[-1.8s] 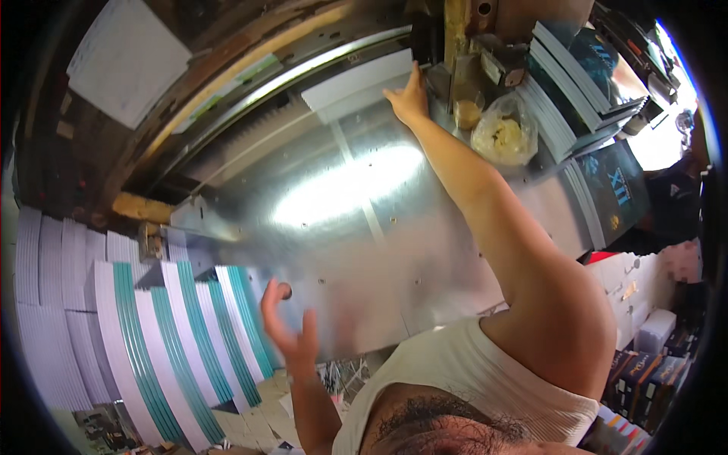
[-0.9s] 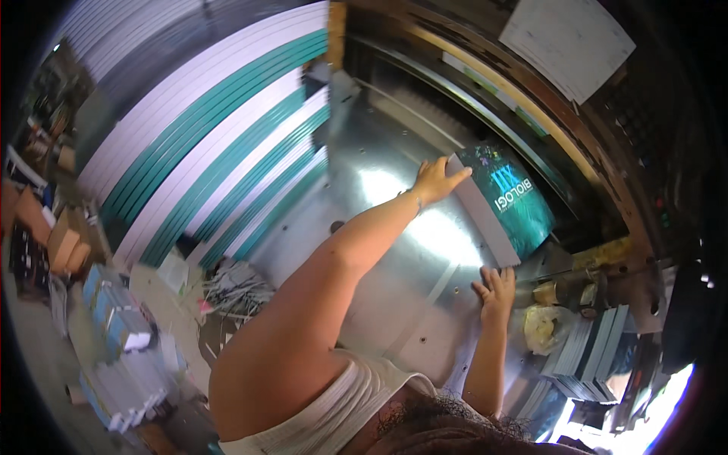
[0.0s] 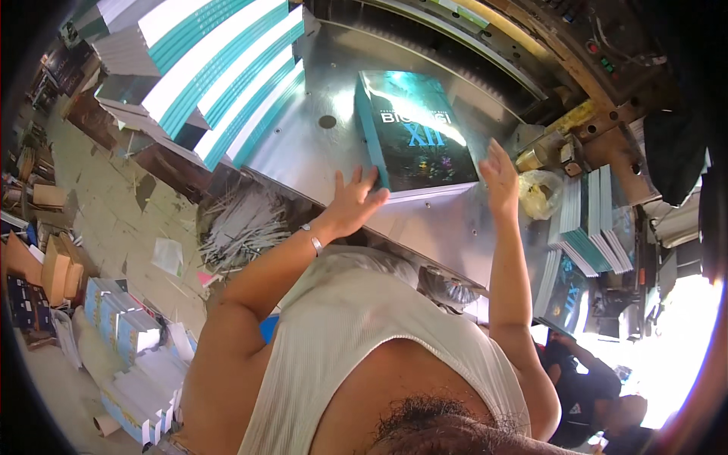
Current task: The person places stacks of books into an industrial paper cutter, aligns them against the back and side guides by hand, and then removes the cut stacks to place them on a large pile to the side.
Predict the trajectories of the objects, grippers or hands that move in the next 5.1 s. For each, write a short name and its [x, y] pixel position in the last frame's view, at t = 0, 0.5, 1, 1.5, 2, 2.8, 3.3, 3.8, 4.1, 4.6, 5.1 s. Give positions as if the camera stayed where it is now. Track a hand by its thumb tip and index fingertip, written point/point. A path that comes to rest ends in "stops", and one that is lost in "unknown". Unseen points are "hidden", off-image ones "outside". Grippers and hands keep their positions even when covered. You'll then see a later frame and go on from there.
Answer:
stack of teal biology books with alternating spines: [414, 134] [405, 142] [396, 143] [417, 147] [377, 187] [424, 162] [414, 174] [405, 173] [418, 155] outside [156, 4]
left hand: [388, 193]/[376, 170] [409, 233]/[388, 180] [410, 223]/[385, 172] [338, 199]/[328, 178] [282, 188]/[296, 189] [347, 210]/[322, 144] [339, 210]/[339, 202] [333, 203]/[331, 194] [329, 218]/[302, 159] unknown
right hand: [478, 162]/[491, 142] [422, 190]/[421, 141] [433, 147]/[425, 112] [453, 117]/[448, 103] [405, 151]/[397, 133] [502, 202]/[510, 166] [457, 225]/[465, 201] [446, 222]/[455, 204] [473, 201]/[484, 180] unknown

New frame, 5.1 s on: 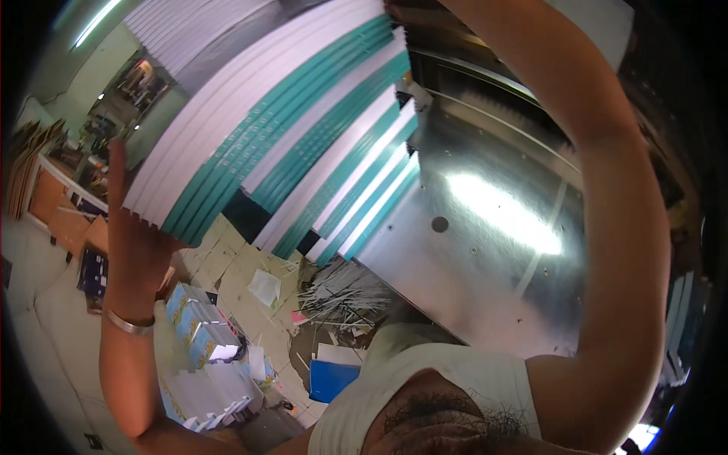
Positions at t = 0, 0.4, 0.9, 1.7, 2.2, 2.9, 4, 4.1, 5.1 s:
stack of teal biology books with alternating spines: [253, 119] [261, 77] stops
stack of teal biology books: [680, 324] [680, 324] [680, 324] hidden [683, 339] [608, 387] [513, 336] [517, 335] [548, 298]
left hand: [149, 172]/[151, 144] [239, 266]/[230, 224] [426, 309]/[432, 277] [468, 325]/[479, 310] [477, 330]/[485, 312] [502, 361]/[523, 328] [467, 352]/[501, 346] [476, 357]/[521, 345] [500, 279]/[505, 246]
right hand: outside [521, 232]/[524, 196] [630, 404]/[642, 399] unknown

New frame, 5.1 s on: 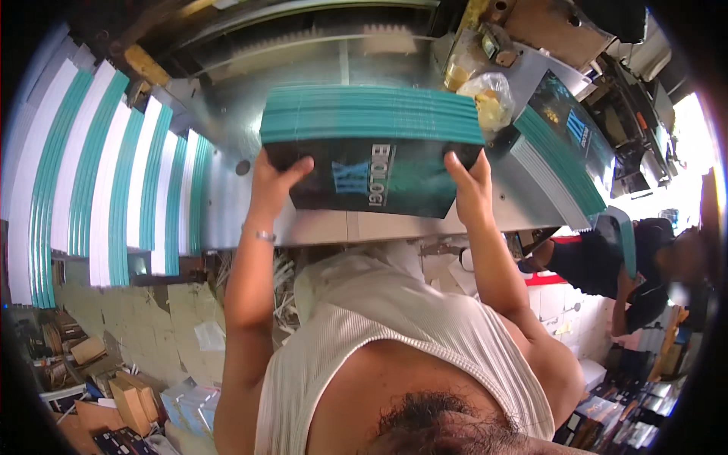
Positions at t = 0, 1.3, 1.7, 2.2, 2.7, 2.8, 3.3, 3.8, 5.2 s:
stack of teal biology books: [372, 148] [360, 171] [359, 170] [358, 165] [343, 125] [331, 100] [266, 48] [273, 38] [240, 48]
stack of teal biology books: [565, 142] [565, 142] [565, 142] [565, 142] [565, 142] [565, 142] [565, 142] [565, 142] [542, 128]
left hand: [312, 169]/[299, 140] [304, 206]/[295, 194] [303, 212]/[295, 199] [301, 205]/[290, 206] [291, 145]/[275, 137] [282, 115]/[260, 109] [261, 50]/[246, 76] [200, 40]/[232, 46] [542, 159]/[528, 166]
right hand: [443, 155]/[456, 127] [419, 198]/[430, 178] [422, 210]/[427, 192] [438, 191]/[436, 178] [413, 138]/[416, 141] [393, 105]/[395, 110] [298, 29]/[309, 37] [271, 21]/[280, 26] [594, 178]/[594, 177]

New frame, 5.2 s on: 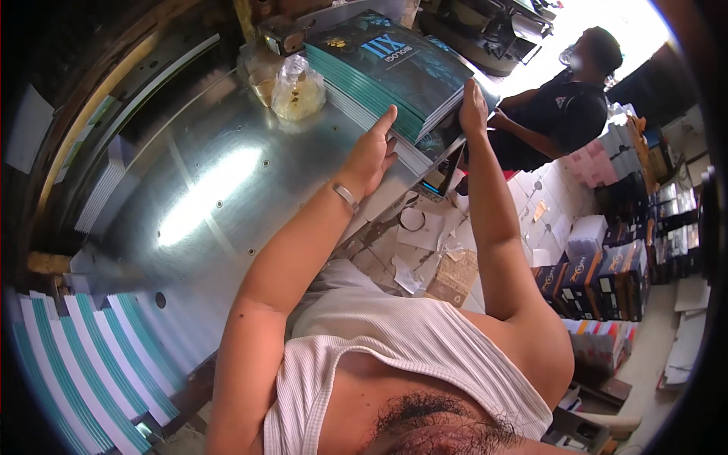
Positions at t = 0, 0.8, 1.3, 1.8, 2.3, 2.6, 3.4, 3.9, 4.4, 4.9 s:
stack of teal biology books: [387, 71] [396, 75] [393, 98] [304, 220] [245, 246] [260, 251] [244, 241] [239, 217] [246, 233] [245, 231]
left hand: [392, 107]/[391, 118] [399, 100]/[395, 114] [369, 118]/[381, 125] [278, 272]/[294, 258] [209, 305]/[239, 277] [245, 275]/[183, 276] [203, 318]/[122, 275] [203, 300]/[179, 277] [222, 308]/[197, 285] [217, 306]/[190, 285]
right hand: [469, 80]/[471, 78] [452, 138]/[494, 106] [457, 151]/[490, 101] [441, 199]/[489, 147] [311, 267]/[267, 253] [298, 262]/[222, 241] [332, 222]/[318, 183] [316, 203]/[307, 163] [313, 227]/[311, 180] [312, 230]/[312, 178]

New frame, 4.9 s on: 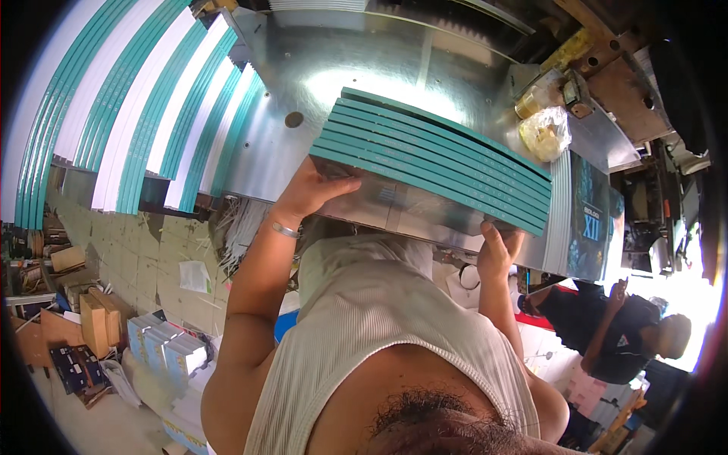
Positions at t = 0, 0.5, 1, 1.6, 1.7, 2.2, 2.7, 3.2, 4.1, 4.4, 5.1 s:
stack of teal biology books: [432, 166] [443, 161] [436, 168] [438, 169] [436, 169] [441, 159] [426, 152] [439, 133] [466, 25] stops
left hand: [355, 186]/[353, 146] [357, 184]/[348, 157] [348, 197]/[339, 163] [350, 187]/[335, 159] [351, 192]/[345, 164] [365, 166]/[343, 148] [347, 168]/[349, 167] [349, 165]/[336, 143] [431, 20]/[414, 11] [433, 6]/[414, 3] [447, 20]/[408, 7]
right hand: [483, 224]/[510, 194] [481, 219]/[498, 203] [474, 228]/[475, 211] [456, 224]/[466, 209] [455, 224]/[467, 210] [487, 203]/[498, 191] [478, 187]/[490, 185] [444, 209]/[441, 184] [483, 53]/[481, 31] [477, 48]/[479, 24] [437, 22]/[485, 39]

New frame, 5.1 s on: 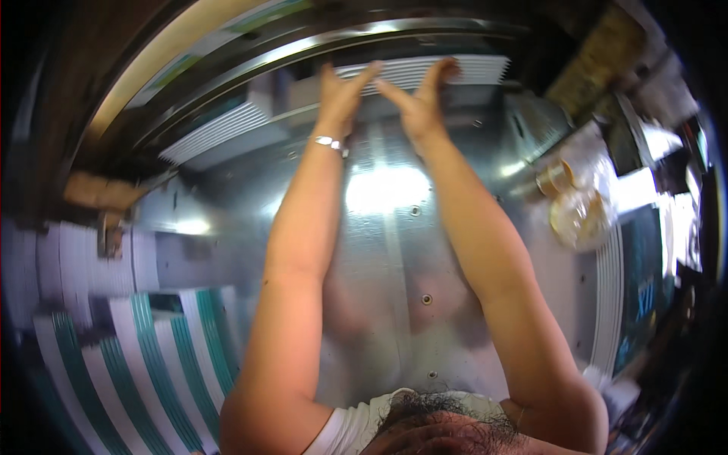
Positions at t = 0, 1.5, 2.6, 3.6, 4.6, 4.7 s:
stack of teal biology books: [216, 131] [224, 127] [216, 131] [204, 142] stops
left hand: [385, 67]/[325, 65] [216, 116]/[204, 130] [215, 115]/[196, 133] [285, 378]/[259, 384] [279, 390]/[262, 382] [278, 390]/[263, 382]
right hand: [371, 81]/[450, 61] [401, 74]/[457, 61] [404, 73]/[449, 59] [478, 376]/[474, 343] [486, 385]/[480, 360] [485, 387]/[478, 364]

